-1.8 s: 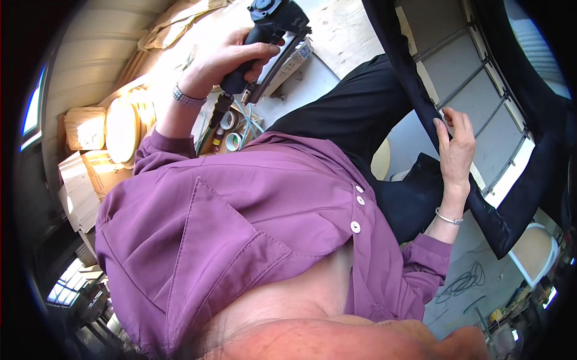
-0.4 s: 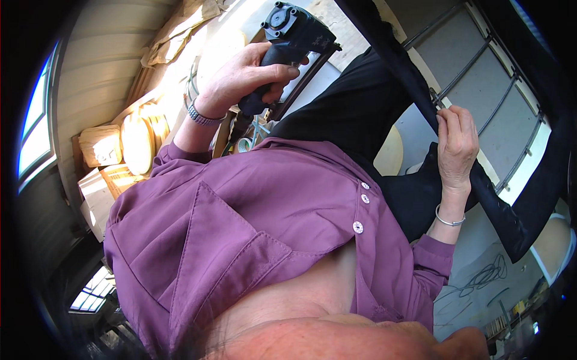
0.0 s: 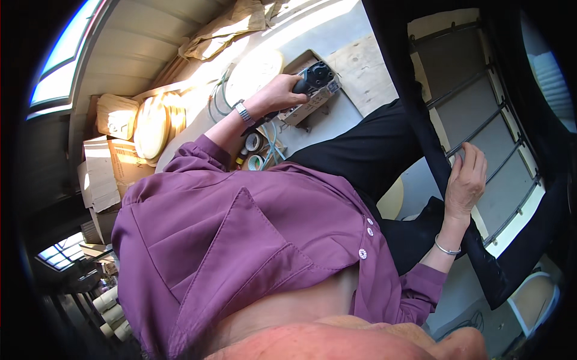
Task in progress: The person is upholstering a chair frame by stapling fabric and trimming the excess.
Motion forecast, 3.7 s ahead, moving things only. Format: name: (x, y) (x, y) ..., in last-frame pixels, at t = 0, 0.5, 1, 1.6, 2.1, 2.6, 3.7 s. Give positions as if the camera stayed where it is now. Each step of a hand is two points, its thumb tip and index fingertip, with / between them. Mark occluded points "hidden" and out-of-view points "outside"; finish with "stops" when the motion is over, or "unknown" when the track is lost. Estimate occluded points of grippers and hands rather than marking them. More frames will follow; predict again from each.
blue pneumatic staple gun: (307, 84) (313, 90) (325, 88) (416, 65) (417, 54) (376, 56) (419, 86)
chair frame with black fabric: (478, 126) (477, 122) (472, 122) (482, 133) (490, 147) (480, 137) (478, 145)
left hand: (310, 101)/(305, 95) (302, 102)/(295, 97) (314, 113)/(319, 101) (390, 85)/(376, 70) (401, 70)/(378, 52) (367, 89)/(356, 77) (402, 106)/(382, 92)
right hand: (460, 156)/(464, 147) (409, 81)/(417, 76) (415, 74)/(423, 76) (413, 66)/(417, 62) (492, 91)/(490, 86) (418, 92)/(422, 87) (422, 95)/(427, 92)

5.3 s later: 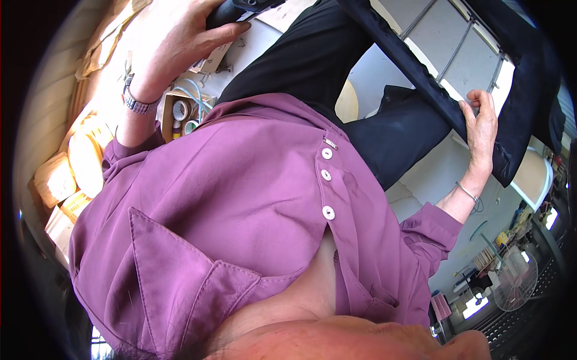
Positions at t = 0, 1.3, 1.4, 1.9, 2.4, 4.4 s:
blue pneumatic staple gun: (236, 9) (403, 24) (389, 26) (397, 44) (246, 19) (147, 7)
chair frame with black fabric: (455, 49) (482, 47) (477, 49) (478, 62) (439, 16) outside
left hand: (249, 27)/(242, 15) (430, 53)/(407, 54) (417, 43)/(382, 51) (415, 71)/(392, 72) (276, 52)/(281, 41) unknown
right hand: (466, 102)/(471, 97) (473, 81)/(472, 74) (455, 87)/(455, 79) (447, 85)/(451, 84) (469, 89)/(470, 87) (519, 150)/(516, 141)

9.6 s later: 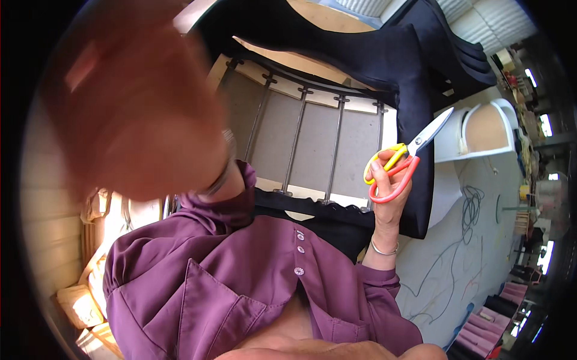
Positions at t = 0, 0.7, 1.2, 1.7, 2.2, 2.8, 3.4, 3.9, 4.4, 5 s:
chair frame with black fabric: (311, 139) (291, 133) (291, 135) (292, 134) (291, 135) (289, 133) (289, 128) stops
red and yellow scissors: (406, 155) (374, 148) (381, 139) (386, 126) (387, 124) (384, 127) (365, 124) (365, 117) (367, 120) (356, 122)
right hand: (376, 164)/(384, 156) (359, 165)/(357, 161) (377, 155)/(373, 161) (387, 138)/(385, 148) (388, 136)/(387, 145) (384, 143)/(383, 151) (364, 140)/(361, 148) (365, 130)/(367, 140) (367, 133)/(369, 142) (357, 132)/(357, 145)

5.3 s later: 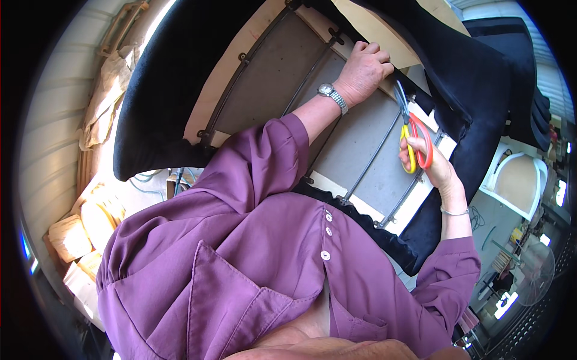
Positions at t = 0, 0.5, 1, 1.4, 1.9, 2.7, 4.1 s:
red and yellow scissors: (410, 124) (413, 120) (414, 121) (405, 118) (400, 120) (391, 114) (382, 93)
left hand: (383, 72)/(385, 73) (385, 78)/(386, 79) (382, 77)/(384, 78) (375, 77)/(378, 77) (364, 52)/(374, 49) (365, 63)/(365, 64) (353, 46)/(362, 42)
right hand: (411, 137)/(402, 149) (417, 126)/(407, 145) (409, 135)/(411, 149) (406, 126)/(399, 140) (398, 128)/(393, 141) (393, 127)/(385, 141) (383, 99)/(377, 113)

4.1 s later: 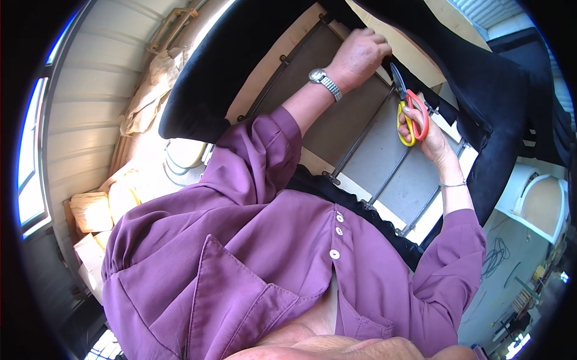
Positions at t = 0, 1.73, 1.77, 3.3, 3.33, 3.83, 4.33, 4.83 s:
red and yellow scissors: (407, 103) (400, 96) (400, 96) (389, 97) (387, 97) (387, 84) (385, 82) (381, 79)
left hand: (380, 60)/(387, 56) (372, 55)/(373, 57) (372, 55)/(373, 57) (355, 41)/(358, 41) stops
right hand: (407, 107)/(402, 122) (398, 99)/(397, 114) (397, 100)/(397, 114) (388, 108)/(385, 123) (385, 108)/(382, 123) (385, 95)/(378, 109) (385, 91)/(376, 106) (379, 88)/(376, 101)

